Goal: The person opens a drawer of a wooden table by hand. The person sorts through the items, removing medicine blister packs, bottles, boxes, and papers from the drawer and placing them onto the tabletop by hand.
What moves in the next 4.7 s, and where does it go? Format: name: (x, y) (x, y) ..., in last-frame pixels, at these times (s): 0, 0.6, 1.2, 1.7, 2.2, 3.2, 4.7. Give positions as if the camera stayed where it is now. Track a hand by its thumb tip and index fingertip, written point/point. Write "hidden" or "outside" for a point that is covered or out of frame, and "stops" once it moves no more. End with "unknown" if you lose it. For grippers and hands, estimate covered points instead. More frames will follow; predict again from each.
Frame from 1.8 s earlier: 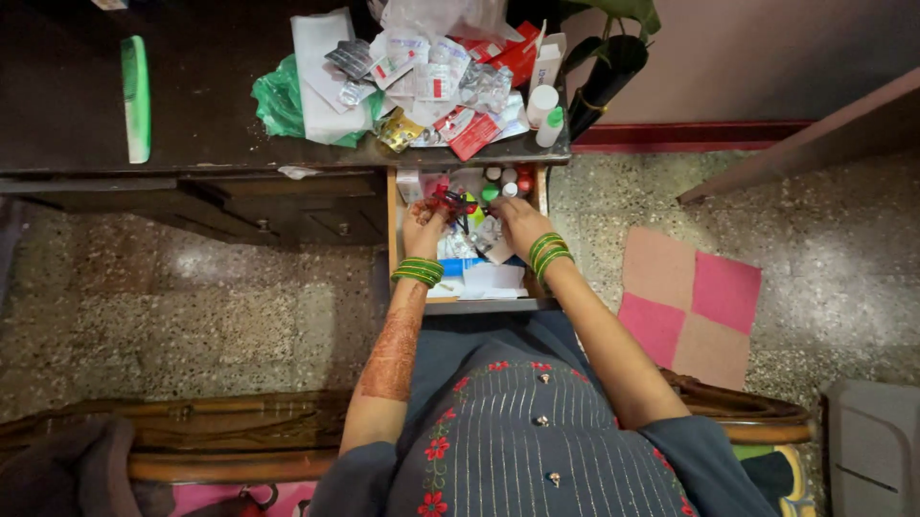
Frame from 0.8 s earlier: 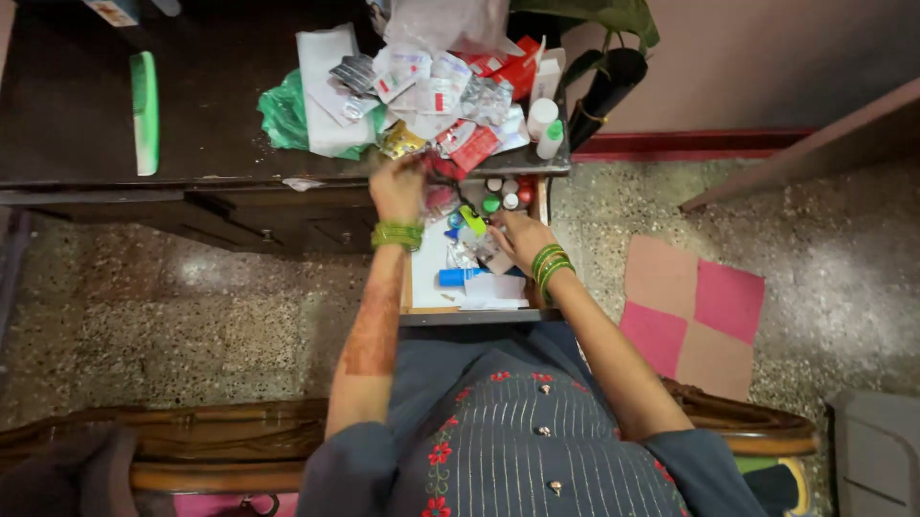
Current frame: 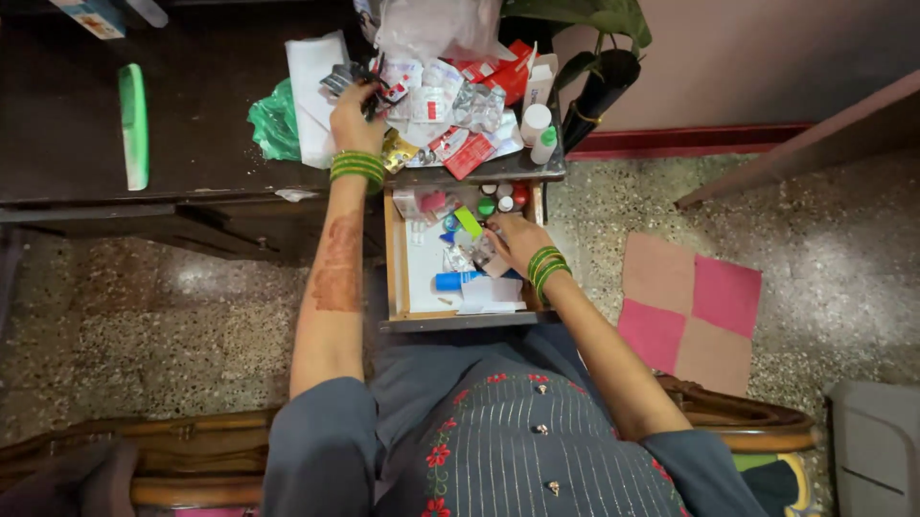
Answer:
red and black cord bundle: (381, 89) (339, 94) stops
small bottle with dark blue cap: (451, 244) (425, 211) (393, 171) (343, 88) (348, 80) (335, 85) (335, 85)
blue spray can: (460, 281) (460, 281) (460, 281) (460, 281) (460, 281) (464, 272) (333, 175)
left hand: (381, 110)/(374, 82) (456, 257)/(456, 232) (408, 176)/(390, 158) (348, 99)/(329, 79) (360, 108)/(333, 77) (454, 283)/(447, 265) (362, 192)/(347, 181)

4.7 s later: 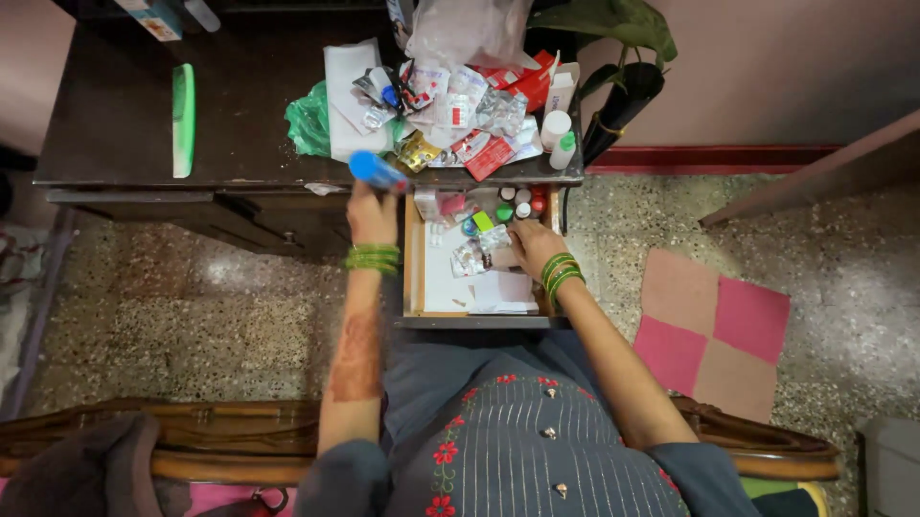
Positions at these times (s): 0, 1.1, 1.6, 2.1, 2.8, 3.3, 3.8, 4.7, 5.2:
blue spray can: (378, 171) (358, 143) stops
silver blister pack: (494, 241) (494, 241) (486, 246) (430, 203) (423, 112) (410, 149) stops
white gauze strip: hidden hidden hidden hidden hidden (503, 286) (503, 286) (489, 282) (484, 276)
left hand: (395, 187)/(381, 176) (412, 188)/(376, 176) (483, 251)/(468, 250) (437, 204)/(424, 200) (406, 112)/(408, 99) (477, 231)/(472, 221) (495, 304)/(490, 280) (495, 280)/(488, 269) (479, 261)/(474, 255)
right hand: (513, 237)/(514, 232) (515, 241)/(515, 234) (514, 242)/(512, 235) (511, 243)/(509, 236) (513, 250)/(511, 244) (514, 249)/(512, 243) (509, 255)/(508, 247) (504, 269)/(507, 261) (501, 258)/(503, 252)

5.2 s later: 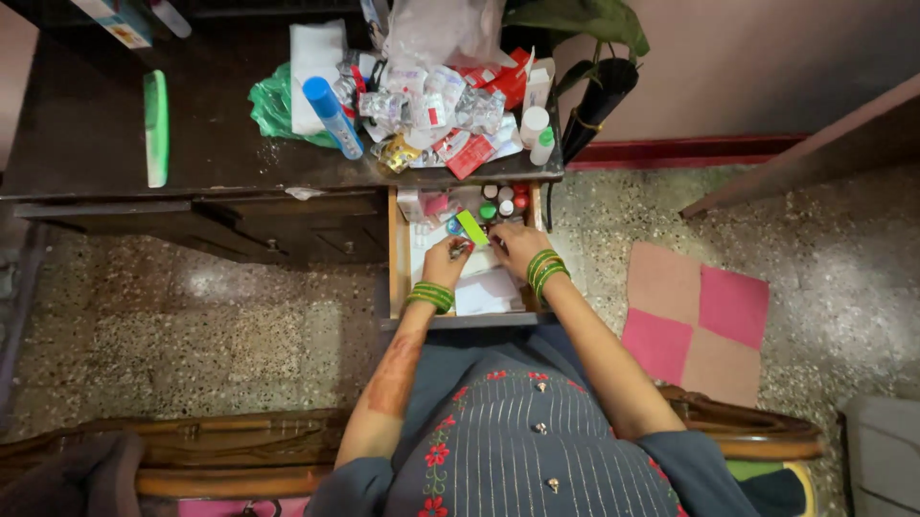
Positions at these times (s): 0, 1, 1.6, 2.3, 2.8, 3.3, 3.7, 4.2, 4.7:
white gauze strip: (476, 260) (416, 170) (411, 167) (440, 169) (375, 10) (387, 39) (361, 83) stops
folded white paper: (486, 293) (486, 293) (486, 293) (486, 293) (486, 293) (486, 293) (486, 293) (472, 277) (453, 244)
left hand: (471, 247)/(466, 242) (404, 126)/(403, 111) (411, 211)/(409, 211) (418, 166)/(430, 150) outside (384, 80)/(389, 65) (470, 278)/(467, 250) (455, 262)/(447, 252) (433, 236)/(424, 232)
right hand: (493, 242)/(494, 237) (490, 233)/(492, 228) (491, 232)/(493, 228) (493, 230)/(495, 226) (494, 236)/(497, 233) (496, 240)/(496, 234) (495, 242)/(495, 235) (491, 243)/(494, 236) (471, 271)/(488, 231)

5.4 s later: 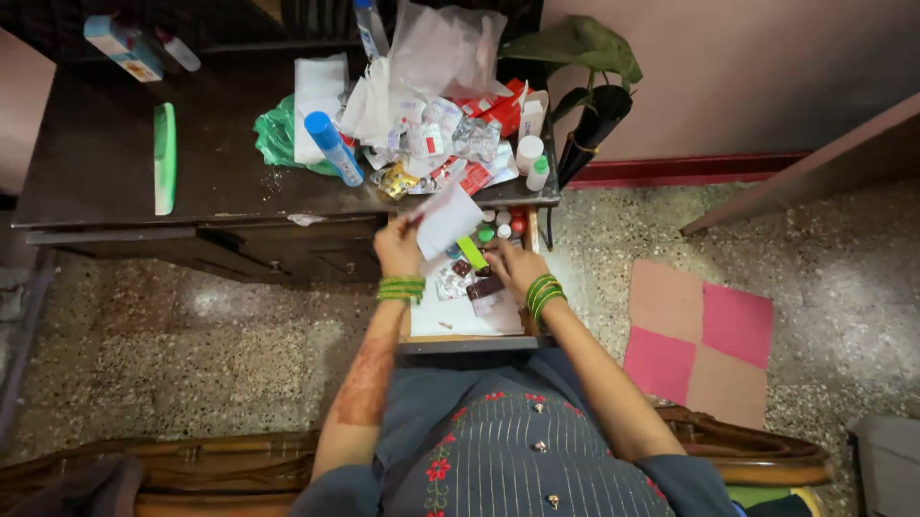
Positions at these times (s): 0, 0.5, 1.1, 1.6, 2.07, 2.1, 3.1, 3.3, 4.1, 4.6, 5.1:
folded white paper: (446, 220) outside (464, 2) (436, 92) stops
white and red ointment tube: hidden hidden hidden hidden hidden hidden (491, 307) (489, 309) (418, 228) (349, 210) (350, 200)
dark brown blister pack: (484, 287) (484, 287) (484, 287) (484, 287) (466, 311) (467, 312) hidden hidden (469, 315) stops
left hand: (414, 225)/(414, 215) (422, 8)/outside (442, 58)/(438, 4) (468, 288)/(464, 268) (517, 314)/(506, 296) (519, 313)/(507, 295) (488, 309)/(482, 278) (489, 304)/(479, 287) (397, 235)/(393, 231) (359, 237)/(355, 224) (369, 216)/(360, 205)
right hand: (488, 257)/(492, 246) (490, 248)/(492, 240) (498, 248)/(495, 240) (511, 256)/(501, 249) (509, 266)/(500, 257) (509, 266)/(501, 257) (513, 285)/(516, 251) (517, 279)/(516, 244) (527, 288)/(525, 238) (534, 283)/(537, 242) (534, 286)/(532, 243)

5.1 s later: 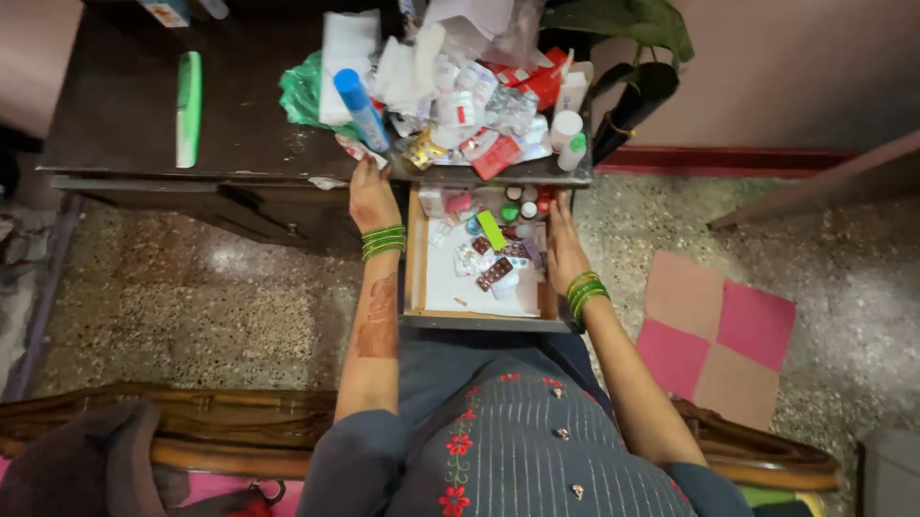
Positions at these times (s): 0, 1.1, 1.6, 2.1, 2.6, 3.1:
small lavender strip: (533, 253) (530, 253) (501, 233) (404, 196) (343, 158) (333, 155)
left hand: (381, 170)/(372, 158) (521, 265)/(522, 247) (465, 242)/(475, 234) (392, 214)/(394, 208) (362, 184)/(356, 171) (369, 185)/(353, 172)

